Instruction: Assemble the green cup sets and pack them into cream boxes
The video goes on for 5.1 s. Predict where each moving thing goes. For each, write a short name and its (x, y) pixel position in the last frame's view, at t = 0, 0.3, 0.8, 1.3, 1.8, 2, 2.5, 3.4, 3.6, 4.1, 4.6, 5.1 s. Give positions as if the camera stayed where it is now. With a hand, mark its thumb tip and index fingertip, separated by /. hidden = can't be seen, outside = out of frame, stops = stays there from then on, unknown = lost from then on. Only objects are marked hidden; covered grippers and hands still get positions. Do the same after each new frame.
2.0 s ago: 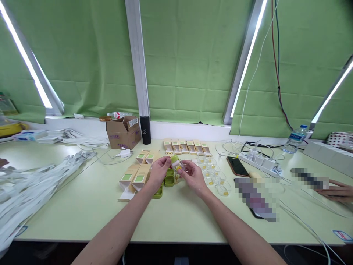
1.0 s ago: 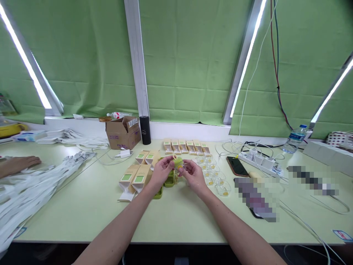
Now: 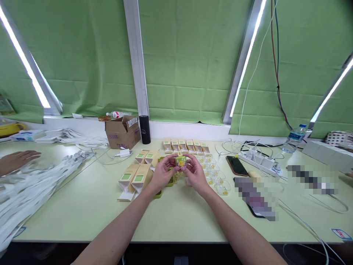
clear cup set with green lid: (180, 162) (180, 161) (185, 162) (185, 162) (180, 166) (177, 170) (182, 182) (181, 186) stops
cream box with green label: (167, 145) (167, 145) (167, 145) (167, 145) (167, 145) (167, 145) (167, 145) (167, 145) (167, 145) (167, 145) (167, 143) (166, 122)
left hand: (180, 167)/(178, 157) (179, 167)/(176, 157) (178, 169)/(177, 158) (175, 165)/(176, 159) (180, 169)/(177, 158) (180, 174)/(180, 163) (182, 188)/(190, 179) (172, 165)/(175, 159) (165, 154)/(168, 152) (171, 157)/(170, 153) (167, 147)/(168, 150) (165, 146)/(171, 140)
right hand: (181, 166)/(183, 156) (180, 168)/(182, 154) (191, 159)/(186, 156) (192, 158)/(187, 159) (180, 171)/(185, 157) (191, 163)/(193, 154) (194, 159)/(195, 154) (196, 158)/(196, 154) (197, 157)/(197, 154) (197, 158)/(195, 155) (196, 158)/(195, 156) (193, 158)/(192, 155)

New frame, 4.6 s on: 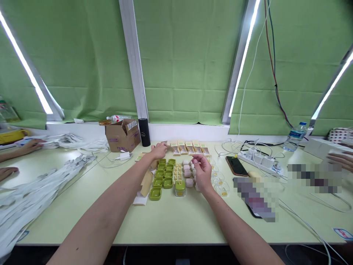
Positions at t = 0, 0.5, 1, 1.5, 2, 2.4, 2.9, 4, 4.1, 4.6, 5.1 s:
cream box with green label: (166, 146) (163, 126) (186, 145) (192, 151) (184, 162) (179, 168) (180, 164) (180, 159) stops
left hand: (167, 149)/(167, 152) (164, 149)/(170, 142) (172, 175)/(183, 169) (176, 168)/(177, 158) (176, 164)/(179, 155) (173, 167)/(179, 164) (175, 170)/(175, 155) (178, 171)/(179, 160) (179, 172)/(180, 161) (177, 167)/(177, 160) (178, 167)/(178, 160)
right hand: (195, 160)/(194, 158) (192, 160)/(191, 157) (191, 156)/(190, 151) (190, 158)/(191, 153) (187, 166)/(187, 152) (191, 169)/(188, 158) (186, 172)/(187, 159) (190, 163)/(187, 158) (190, 164)/(186, 158) (185, 170)/(184, 159) (185, 168)/(184, 160)

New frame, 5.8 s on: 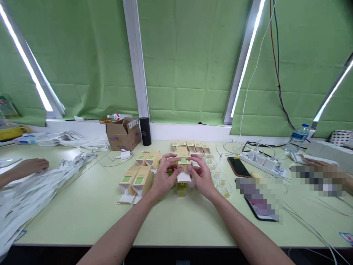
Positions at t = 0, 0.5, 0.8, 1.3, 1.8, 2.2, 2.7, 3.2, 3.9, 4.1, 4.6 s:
cream box with green label: (183, 160) (185, 160) (184, 160) (181, 158) (181, 158) (181, 157) (182, 157) (181, 156) (181, 152) (176, 151) (172, 154)
left hand: (181, 168)/(181, 160) (186, 179)/(182, 155) (182, 171)/(180, 157) (178, 168)/(176, 157) (178, 167)/(176, 158) (178, 167)/(177, 158) (180, 168)/(178, 160) (179, 167)/(178, 161) (176, 164)/(176, 154) (175, 162)/(170, 150) (171, 159)/(167, 151)
right hand: (188, 166)/(187, 160) (190, 164)/(189, 158) (189, 166)/(187, 158) (187, 171)/(185, 160) (185, 173)/(184, 161) (185, 172)/(185, 160) (187, 169)/(186, 160) (188, 168)/(185, 160) (186, 175)/(191, 154) (184, 180)/(184, 159) (187, 180)/(185, 178)

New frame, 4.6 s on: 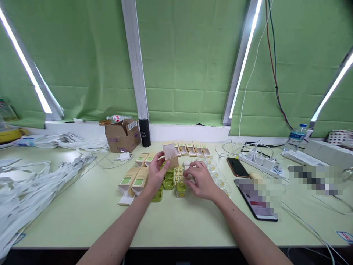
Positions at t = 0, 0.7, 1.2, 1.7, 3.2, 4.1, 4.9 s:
clear cup set with green lid: (181, 188) (183, 183) (196, 164) (193, 165) (187, 171) (178, 183) (179, 186)
cream box with green label: (171, 155) (168, 171) (181, 188) stops
left hand: (170, 160)/(166, 153) (167, 178)/(165, 166) (175, 196)/(175, 181) (176, 185)/(178, 178) (172, 180)/(178, 167) stops
right hand: (186, 181)/(185, 179) (185, 189)/(183, 180) (195, 167)/(195, 159) (194, 169)/(193, 160) (187, 176)/(185, 167) (182, 184)/(179, 184) (180, 183)/(178, 186)

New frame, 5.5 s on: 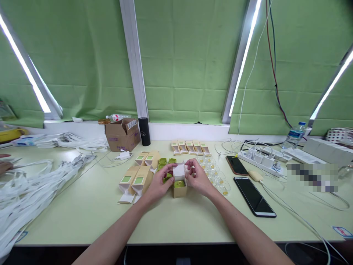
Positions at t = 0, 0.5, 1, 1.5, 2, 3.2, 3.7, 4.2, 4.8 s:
left hand: (175, 178)/(177, 166) (176, 180)/(175, 170) (176, 180)/(172, 169) (176, 180)/(176, 177) (173, 181)/(175, 178) (173, 187)/(174, 189) (171, 182)/(175, 182) (168, 181)/(173, 183) (169, 184)/(172, 187)
right hand: (186, 175)/(186, 167) (183, 177)/(185, 168) (184, 179)/(183, 166) (187, 181)/(183, 175) (186, 183)/(186, 182) (188, 188)/(186, 189) (188, 188)/(185, 186) (190, 186)/(185, 176) (191, 188)/(185, 177)

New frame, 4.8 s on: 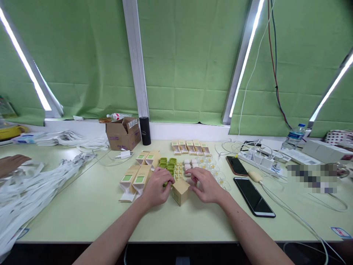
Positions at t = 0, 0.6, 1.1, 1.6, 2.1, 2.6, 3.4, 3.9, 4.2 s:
cream box with green label: (180, 191) (182, 190) (183, 191) (170, 148) (165, 148) (166, 148) (165, 145) stops
left hand: (170, 183)/(173, 186) (172, 180)/(174, 178) (185, 198)/(190, 179) (169, 150)/(173, 141) (165, 149)/(169, 143) (162, 157)/(167, 153) (167, 155)/(169, 146) (163, 150)/(165, 148) (158, 169)/(160, 170)
right hand: (192, 187)/(186, 176) (196, 177)/(190, 172) (197, 175)/(191, 168) (197, 174)/(192, 168) (195, 175)/(190, 170) (193, 176)/(188, 170) (192, 177)/(187, 171) (193, 178)/(187, 173) (191, 179)/(186, 175)

